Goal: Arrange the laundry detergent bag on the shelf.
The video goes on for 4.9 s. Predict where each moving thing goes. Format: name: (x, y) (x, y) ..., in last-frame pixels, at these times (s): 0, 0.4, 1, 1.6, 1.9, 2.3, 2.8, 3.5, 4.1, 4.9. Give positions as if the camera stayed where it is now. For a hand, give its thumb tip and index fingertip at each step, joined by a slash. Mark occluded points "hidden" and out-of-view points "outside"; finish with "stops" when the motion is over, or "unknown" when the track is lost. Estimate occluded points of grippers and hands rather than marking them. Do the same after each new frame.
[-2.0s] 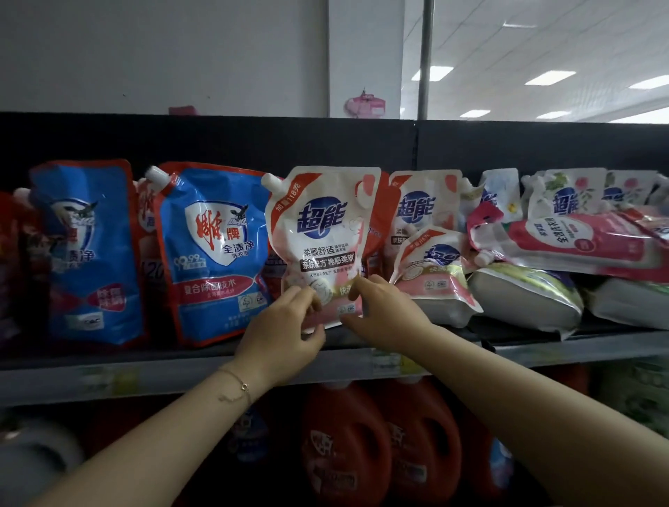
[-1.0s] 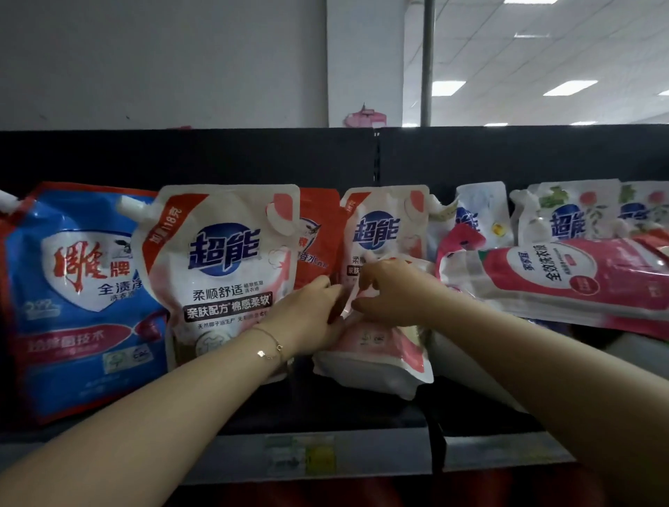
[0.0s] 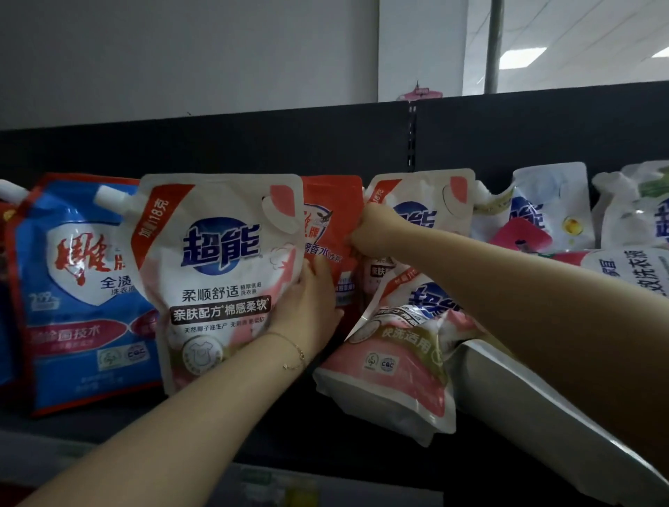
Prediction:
white and pink detergent pouch: (402, 345) (402, 345) (402, 345) (402, 345) (395, 342) (404, 350) (394, 348) (398, 327) (376, 299) (340, 295)
left hand: (342, 301)/(318, 264) (344, 291)/(314, 234) (345, 308)/(332, 252) (406, 299)/(380, 318) (390, 295)/(375, 300) (384, 311)/(375, 316) (375, 303)/(371, 308) (384, 284)/(383, 298) (358, 284)/(344, 266) (294, 280)/(248, 253)
right hand: (347, 235)/(345, 241) (341, 211)/(346, 218) (349, 225)/(354, 239) (403, 266)/(437, 278) (421, 323)/(461, 333) (395, 335)/(408, 342) (375, 374)/(405, 383) (380, 392)/(406, 367) (362, 410)/(398, 330) (353, 355)/(395, 335)

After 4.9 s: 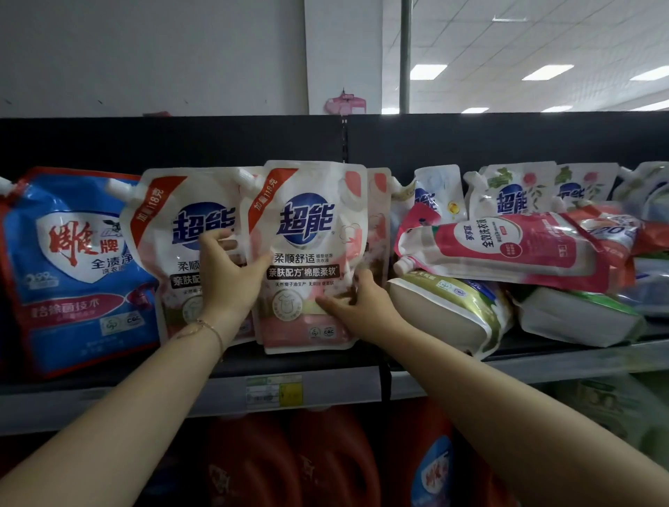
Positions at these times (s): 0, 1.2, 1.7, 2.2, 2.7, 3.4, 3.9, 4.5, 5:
white and pink detergent pouch: (306, 256) (323, 263) stops
bright pink detergent pouch: (504, 249) (504, 249) (494, 247) (494, 247) (518, 236) (502, 191) (443, 178) (426, 202) (383, 237)
left hand: (272, 248)/(233, 231) (423, 272)/(424, 265) (410, 243)/(407, 262) (400, 249)/(388, 253) (425, 185)/(424, 199) (463, 80)/(459, 99) (414, 68)/(408, 84) (363, 106)/(356, 116) (321, 180)/(310, 182)
right hand: (318, 298)/(344, 284) (436, 263)/(439, 253) (488, 239)/(487, 219) (569, 224)/(573, 231) (577, 227)/(568, 210) (509, 240)/(500, 239) (420, 238)/(412, 236) (413, 259)/(401, 252) (414, 237)/(419, 243)

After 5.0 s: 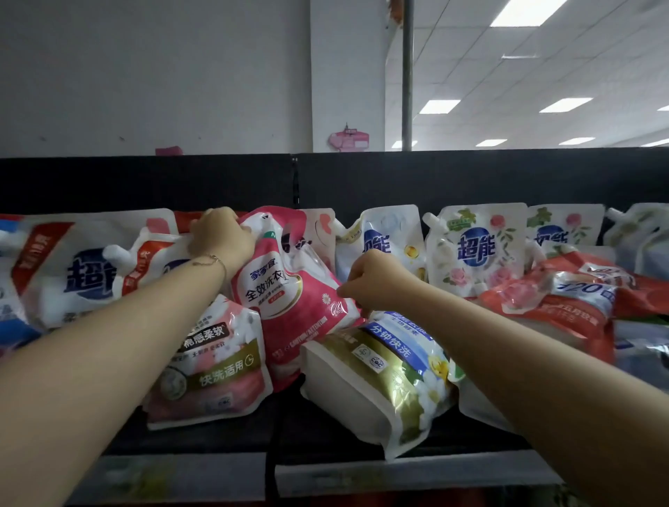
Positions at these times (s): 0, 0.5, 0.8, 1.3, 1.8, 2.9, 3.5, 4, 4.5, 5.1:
bright pink detergent pouch: (287, 293) (294, 300) (294, 300) (294, 300) (294, 300) (294, 300) (294, 300) (293, 298) (302, 308) (293, 305)
white and gold detergent pouch: (376, 376) (376, 376) (382, 368) (385, 368) (396, 344) (410, 315) (415, 312) (422, 302) stops
left hand: (242, 224)/(236, 225) (343, 268)/(336, 269) (381, 323)/(361, 331) (411, 369)/(361, 323) (407, 387)/(343, 325) (463, 397)/(346, 307) (432, 385)/(399, 312) (327, 356)/(272, 276) (314, 359)/(300, 292) (165, 306)/(114, 309)
right hand: (340, 289)/(349, 296) (399, 305)/(411, 308) (440, 317)/(441, 321) (421, 306)/(434, 311) (398, 243)/(404, 255) (370, 205)/(383, 202) (390, 213)/(388, 197) (290, 293)/(289, 282) (329, 300)/(331, 300) (246, 306)/(242, 297)

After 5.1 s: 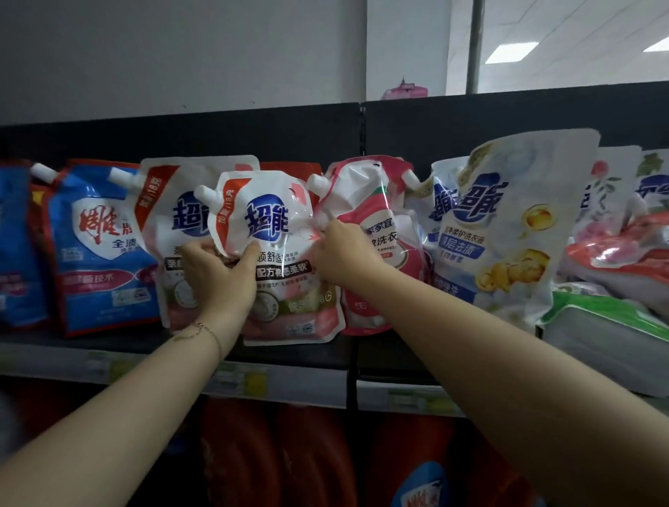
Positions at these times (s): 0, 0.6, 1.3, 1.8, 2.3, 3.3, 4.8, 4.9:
white and pink detergent pouch: (277, 259) (275, 261) (253, 249) (247, 250) stops
left hand: (256, 241)/(215, 242) (257, 237)/(248, 243) (235, 240)/(183, 230) (313, 283)/(318, 274) (392, 268)/(329, 268) (382, 260)/(334, 242) (665, 284)/(648, 280) (642, 275)/(616, 274)
right hand: (325, 245)/(320, 238) (302, 236)/(311, 244) (328, 220)/(341, 219) (367, 252)/(375, 246) (375, 300)/(403, 246) (356, 306)/(412, 247) outside outside

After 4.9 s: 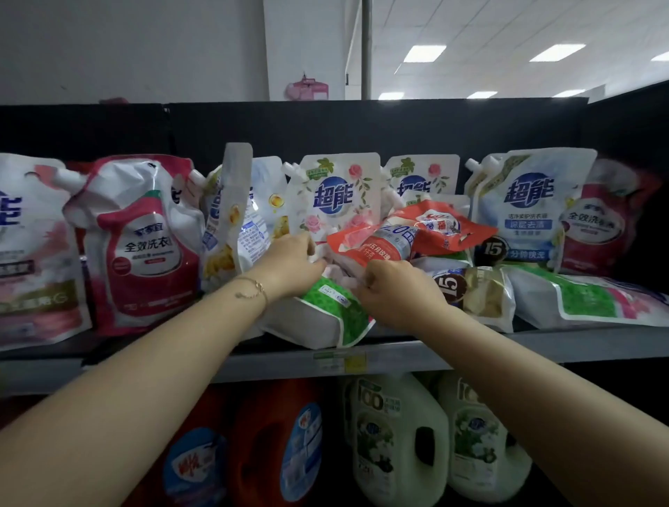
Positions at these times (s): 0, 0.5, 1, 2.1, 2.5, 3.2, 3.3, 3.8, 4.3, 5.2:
white and green rose-print pouch: (319, 306) (319, 310) (322, 308) (320, 239) (317, 231) (306, 241) (298, 239) stops
orange-red detergent pouch: (408, 235) (412, 232) (421, 231) (424, 238) (424, 238) (424, 238) (424, 238) (417, 243) (409, 243) (425, 210)
left hand: (326, 258)/(314, 258) (327, 258)/(320, 264) (315, 245)/(308, 249) (291, 184)/(296, 195) (292, 181)/(296, 194) (337, 212)/(353, 192) (356, 233)/(376, 221) (383, 243)/(355, 226) (366, 234)/(334, 240) (349, 239)/(344, 236)
right hand: (357, 279)/(372, 283) (371, 289)/(367, 270) (414, 233)/(408, 231) (324, 309)/(348, 273) (332, 291)/(343, 272) (352, 287)/(352, 281) (361, 285)/(354, 276) (425, 240)/(444, 255) (453, 221)/(438, 227) (476, 160)/(464, 170)

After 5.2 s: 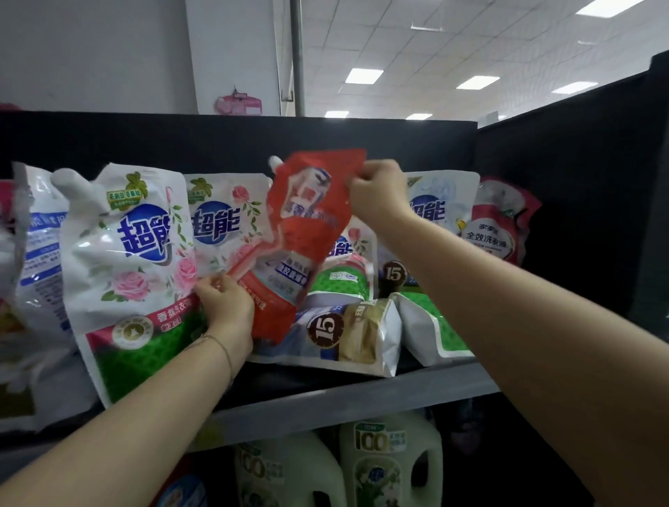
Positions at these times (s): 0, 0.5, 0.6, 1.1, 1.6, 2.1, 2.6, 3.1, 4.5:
orange-red detergent pouch: (298, 240) (393, 215) (414, 203) (554, 205) (509, 236) (498, 232) stops
white and green rose-print pouch: (343, 263) (343, 263) (343, 263) (343, 263) (343, 263) (343, 263) (333, 260) (331, 259) (341, 241)
left hand: (223, 274)/(223, 269) (355, 217)/(401, 250) (389, 212)/(402, 239) (596, 263)/(525, 220) (524, 273)/(490, 275) (331, 273)/(314, 288) (312, 262)/(303, 278) (308, 250)/(299, 266) (268, 292)/(261, 295)
right hand: (352, 183)/(340, 195) (418, 85)/(394, 96) (447, 71)/(421, 84) (526, 83)/(512, 94) (498, 212)/(491, 209) (373, 265)/(374, 269) (344, 271)/(361, 278) (340, 280)/(347, 267) (308, 304)/(334, 301)

